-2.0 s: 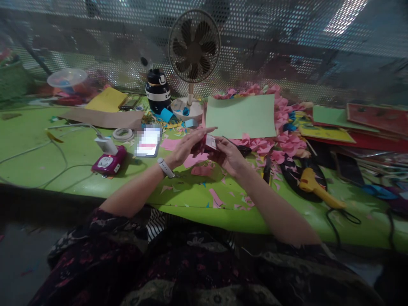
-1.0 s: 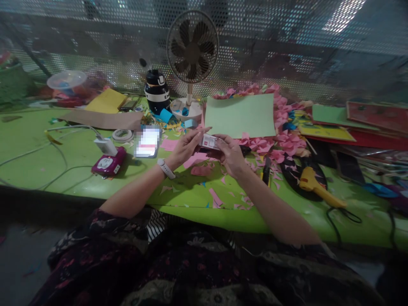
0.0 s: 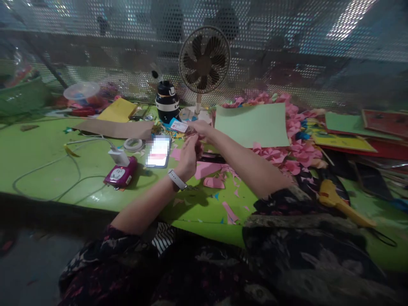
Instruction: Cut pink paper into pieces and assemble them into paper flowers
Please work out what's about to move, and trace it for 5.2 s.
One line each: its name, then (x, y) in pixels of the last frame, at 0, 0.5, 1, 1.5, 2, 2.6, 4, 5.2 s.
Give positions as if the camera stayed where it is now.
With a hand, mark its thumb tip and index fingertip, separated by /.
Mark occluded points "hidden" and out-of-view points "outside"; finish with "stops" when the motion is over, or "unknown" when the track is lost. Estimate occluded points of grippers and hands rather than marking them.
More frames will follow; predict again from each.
small red and white staple box: (192, 142) (175, 132) stops
left hand: (198, 134)/(202, 139) (190, 131)/(199, 133) (181, 126)/(195, 124) (190, 127)/(199, 124) (187, 123)/(198, 122) (194, 134)/(191, 133) unknown

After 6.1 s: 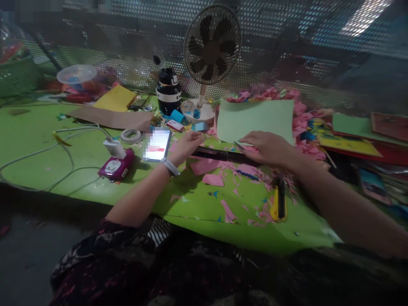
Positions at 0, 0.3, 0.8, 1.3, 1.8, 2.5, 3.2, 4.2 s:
black stapler: (224, 155) (239, 159) (237, 157) (236, 150) (224, 149) (211, 148) (217, 144) (226, 163)
left hand: (205, 138)/(201, 135) (213, 151)/(213, 140) (231, 168)/(227, 149) (229, 166)/(225, 150) (218, 164)/(211, 146) (205, 155)/(207, 144) (196, 139)/(198, 138) (212, 179)/(204, 174)
right hand: (242, 149)/(237, 144) (270, 159)/(265, 147) (255, 160)/(251, 156) (229, 132)/(231, 123) (212, 134)/(214, 125) (200, 140)/(199, 134) (210, 143)/(211, 132) (220, 163)/(218, 155)

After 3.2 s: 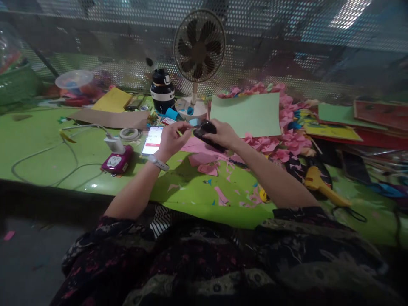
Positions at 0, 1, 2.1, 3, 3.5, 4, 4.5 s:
black stapler: (208, 136) (217, 152) (224, 152) (224, 152) (221, 153) stops
folded pink paper piece: (208, 169) (209, 168) (214, 155) (199, 147) (200, 155) (204, 159) (206, 161)
left hand: (190, 132)/(192, 132) (207, 169)/(199, 165) (212, 160)/(209, 156) (198, 151)/(194, 149) (201, 156)/(199, 153) (202, 161)/(200, 159) (204, 164)/(202, 161)
right hand: (203, 136)/(205, 127) (213, 154)/(212, 147) (214, 156)/(222, 160) (220, 145)/(224, 151) (215, 154)/(216, 147) (217, 157)/(212, 148) (217, 159)/(209, 150)

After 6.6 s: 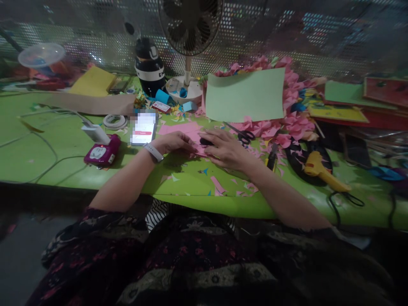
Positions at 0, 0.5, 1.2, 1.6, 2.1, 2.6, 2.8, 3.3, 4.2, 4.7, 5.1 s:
black stapler: (210, 144) (211, 144) (212, 143) (217, 142) (217, 142) (220, 134) (220, 147) (223, 135) (220, 146) stops
folded pink paper piece: (200, 150) (200, 149) (201, 149) (202, 147) (202, 146) (195, 133) (194, 132) (194, 132) (200, 141) (204, 150) (206, 153)
left hand: (199, 153)/(196, 150) (200, 152)/(196, 149) (200, 151)/(196, 148) (201, 150)/(198, 146) (201, 149)/(197, 143) (193, 140)/(191, 132) (190, 138)/(188, 131) (189, 138)/(187, 131) (199, 146)/(196, 140) (203, 153)/(201, 145) (202, 155)/(202, 146)
right hand: (208, 155)/(203, 154) (209, 153)/(201, 157) (211, 147)/(206, 146) (218, 134)/(213, 131) (202, 123)/(203, 120) (219, 140)/(219, 136) (219, 151)/(220, 146) (222, 141)/(221, 137) (222, 151)/(220, 145) stops

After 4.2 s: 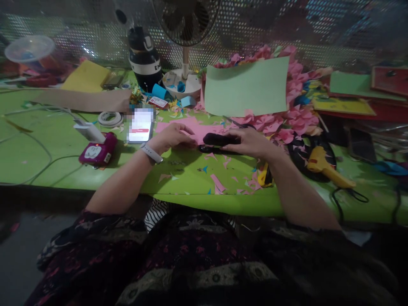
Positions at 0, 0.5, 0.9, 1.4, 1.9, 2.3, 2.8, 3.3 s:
folded pink paper piece: (199, 138) (203, 147) (206, 150) (205, 147) (204, 145) (199, 144) stops
left hand: (199, 143)/(194, 137) (202, 151)/(200, 143) (201, 152)/(201, 143) (204, 150)/(201, 140) stops
right hand: (222, 148)/(220, 142) (221, 148)/(220, 143) (222, 148)/(220, 143) (218, 144)/(219, 140) (189, 117)/(196, 103) (187, 124)/(192, 111) stops

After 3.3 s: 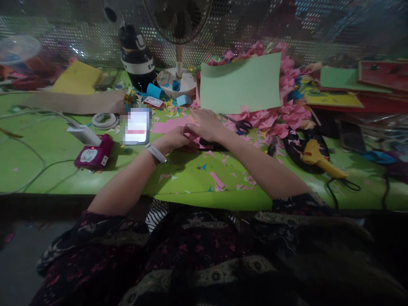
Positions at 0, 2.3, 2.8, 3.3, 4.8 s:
black stapler: (214, 145) hidden hidden (214, 144) (225, 142)
folded pink paper piece: (196, 142) (193, 142) (193, 142) (193, 142) (193, 130)
left hand: (201, 147)/(197, 136) (205, 115)/(200, 115) unknown

